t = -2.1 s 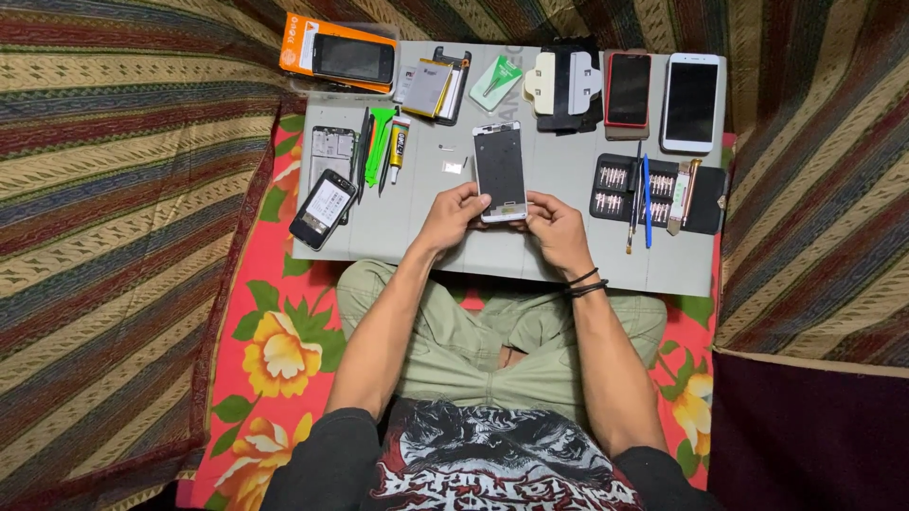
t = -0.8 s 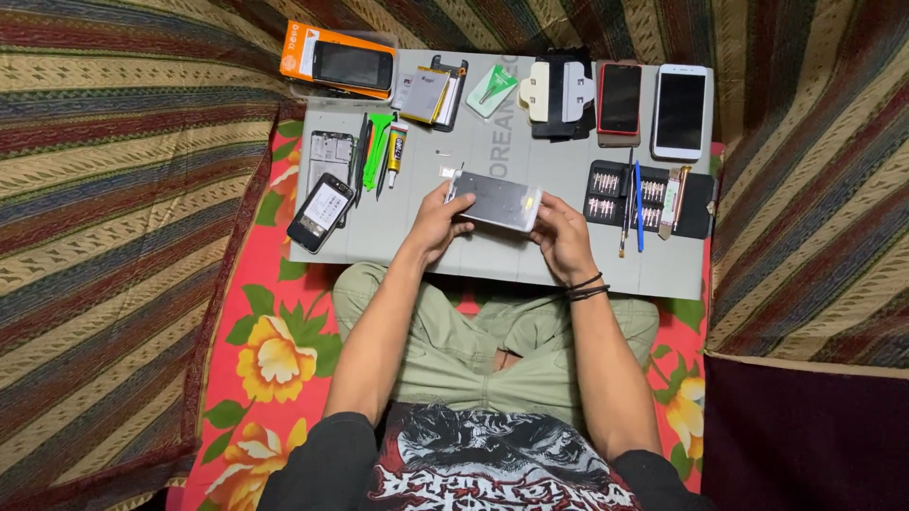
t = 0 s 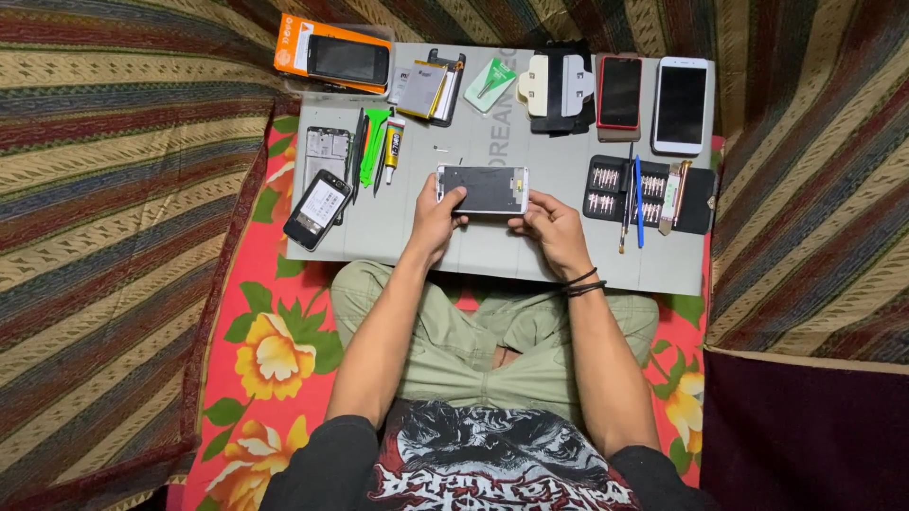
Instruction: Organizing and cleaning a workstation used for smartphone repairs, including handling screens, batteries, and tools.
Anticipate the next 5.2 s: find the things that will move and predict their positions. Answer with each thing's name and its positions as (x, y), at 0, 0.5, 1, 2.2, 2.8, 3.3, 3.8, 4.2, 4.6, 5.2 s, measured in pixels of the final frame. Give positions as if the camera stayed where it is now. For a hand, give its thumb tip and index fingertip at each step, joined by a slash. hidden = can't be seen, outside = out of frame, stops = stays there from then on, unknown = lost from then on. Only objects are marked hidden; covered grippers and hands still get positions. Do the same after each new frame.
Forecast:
left hand: (462, 189)/(457, 178) (467, 190)/(460, 180) (465, 193)/(463, 181) (467, 192)/(466, 189) (466, 192)/(465, 181) (483, 186)/(469, 169) (479, 189)/(467, 167) (480, 190)/(467, 166) (481, 191)/(469, 164) (486, 194)/(475, 164)
right hand: (529, 216)/(524, 193) (530, 216)/(526, 194) (530, 218)/(523, 193) (531, 223)/(526, 191) (539, 203)/(533, 192) (528, 210)/(515, 203) stops

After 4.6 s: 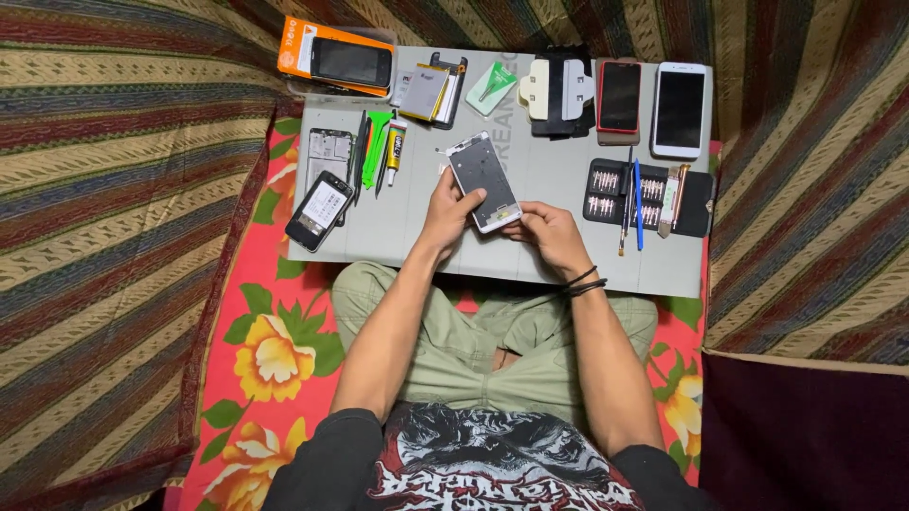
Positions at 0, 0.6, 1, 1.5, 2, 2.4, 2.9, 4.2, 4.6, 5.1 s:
left hand: (481, 192)/(469, 165) (486, 195)/(476, 166) (486, 194)/(482, 177) (488, 192)/(488, 182) (483, 188)/(480, 176) (482, 189)/(477, 177) (486, 190)/(483, 182) (487, 190)/(485, 187) (489, 193)/(488, 192) (491, 194)/(492, 195)
right hand: (524, 217)/(512, 207) (523, 218)/(510, 209) (528, 218)/(518, 200) (532, 213)/(520, 193) (518, 215)/(521, 188) (520, 212)/(521, 187) (521, 211)/(516, 193) (519, 213)/(512, 203) stops

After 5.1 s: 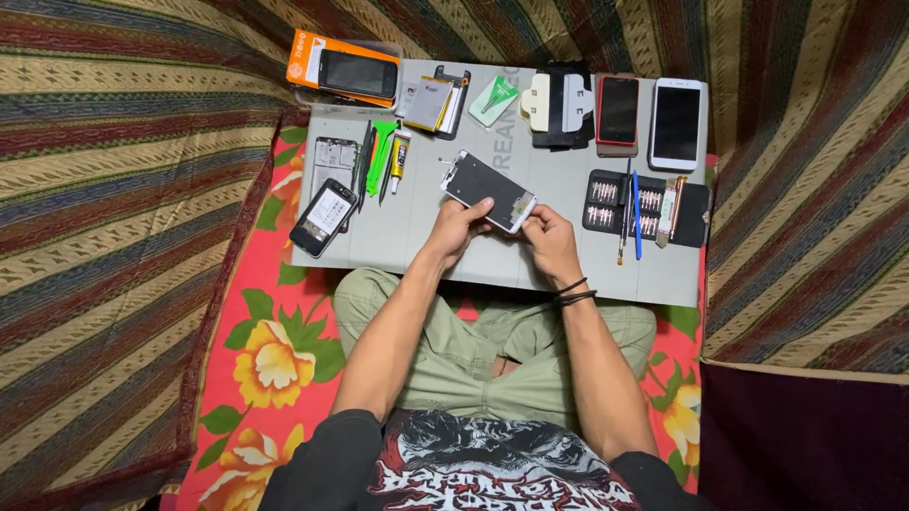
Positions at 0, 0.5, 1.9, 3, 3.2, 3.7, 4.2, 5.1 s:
white-framed disassembled smartphone: (489, 192) (487, 191) (484, 189) (491, 193) (497, 205) (504, 223) (505, 230) (498, 206)
left hand: (493, 202)/(493, 203) (492, 196)/(494, 196) (486, 196)/(487, 202) (494, 200)/(495, 202) (499, 215)/(501, 209) (490, 204)/(497, 203) (492, 206)/(501, 211) (477, 189)/(478, 191)
right hand: (524, 225)/(518, 214) (526, 225)/(518, 212) (518, 232)/(514, 206) (534, 214)/(525, 197) (537, 211)/(526, 203) (536, 207)/(527, 202) (544, 204)/(533, 205) (546, 203)/(535, 199)

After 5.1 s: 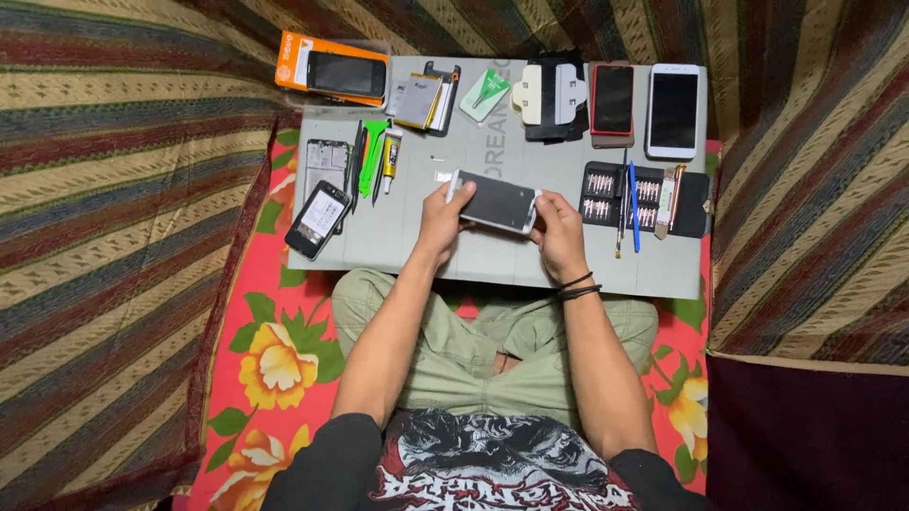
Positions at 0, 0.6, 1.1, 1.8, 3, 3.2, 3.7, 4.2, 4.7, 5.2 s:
white-framed disassembled smartphone: (493, 203) (490, 204) (491, 191) (487, 192) (480, 189) (479, 189) (478, 190) (479, 189) (479, 190) (483, 195)
left hand: (470, 186)/(472, 188) (461, 183)/(465, 182) (481, 199)/(478, 194) (475, 198)/(474, 195) (483, 190)/(473, 181) (481, 190)/(471, 182) (481, 195)/(471, 180) stops
right hand: (541, 198)/(530, 195) (535, 211)/(529, 196) (530, 213)/(531, 192) (529, 218)/(527, 194) (528, 211)/(515, 203) stops

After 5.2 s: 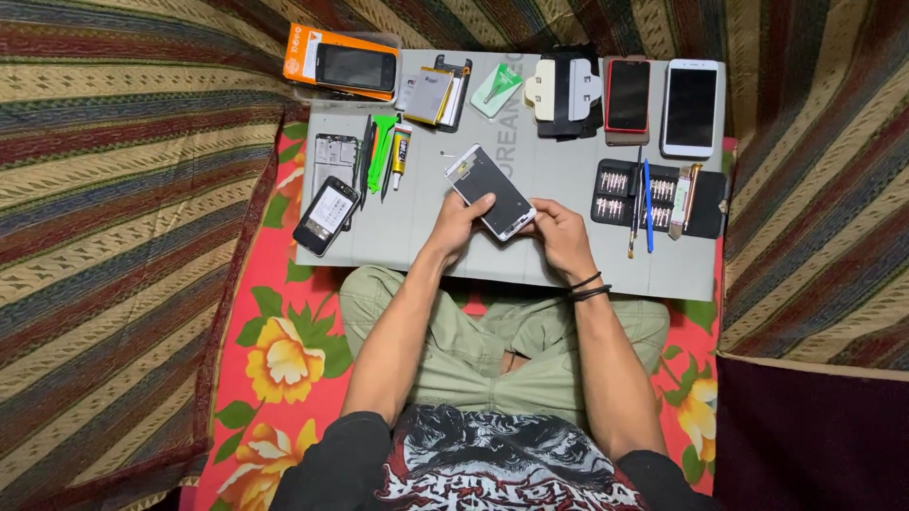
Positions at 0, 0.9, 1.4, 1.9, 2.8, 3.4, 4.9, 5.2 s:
white-framed disassembled smartphone: (491, 193) (492, 194) (492, 193) (489, 187) (485, 186) (486, 192) (511, 186) (529, 207)
left hand: (492, 198)/(490, 186) (492, 203)/(493, 186) (495, 200)/(495, 189) (492, 190)/(489, 179) (491, 190)/(486, 181) (485, 191)/(484, 188) (487, 193)/(489, 182) (501, 206)/(509, 195)

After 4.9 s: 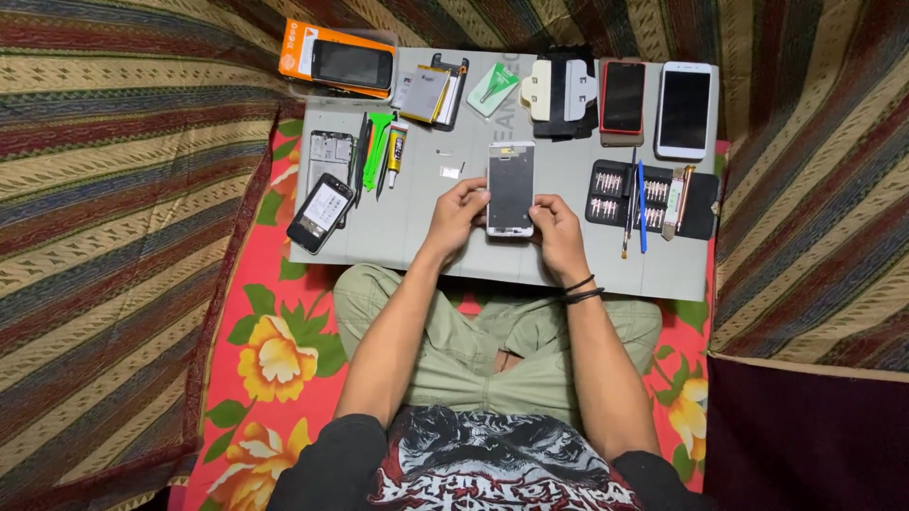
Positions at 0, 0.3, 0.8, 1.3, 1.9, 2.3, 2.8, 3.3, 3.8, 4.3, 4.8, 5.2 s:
white-framed disassembled smartphone: (510, 189) (528, 210) (528, 211) (513, 227) (513, 218) (503, 223) stops
left hand: (487, 195)/(489, 184) (501, 209)/(508, 198) (499, 214)/(505, 202) (483, 191)/(491, 188) (505, 206)/(506, 199) (500, 206)/(504, 198) (499, 208)/(503, 195) (506, 217)/(505, 198) (506, 219)/(505, 199) (509, 229)/(509, 207) (504, 230)/(506, 207) (507, 220)/(505, 204)
right hand: (535, 208)/(528, 202) (528, 205)/(528, 204) (527, 203)/(529, 199) (509, 224)/(513, 224) (513, 210)/(518, 211) (546, 205)/(534, 201) (545, 209)/(534, 205) (544, 212)/(531, 200) (544, 216)/(531, 201) (543, 220)/(529, 202) (546, 225)/(529, 198) (542, 217)/(526, 193)

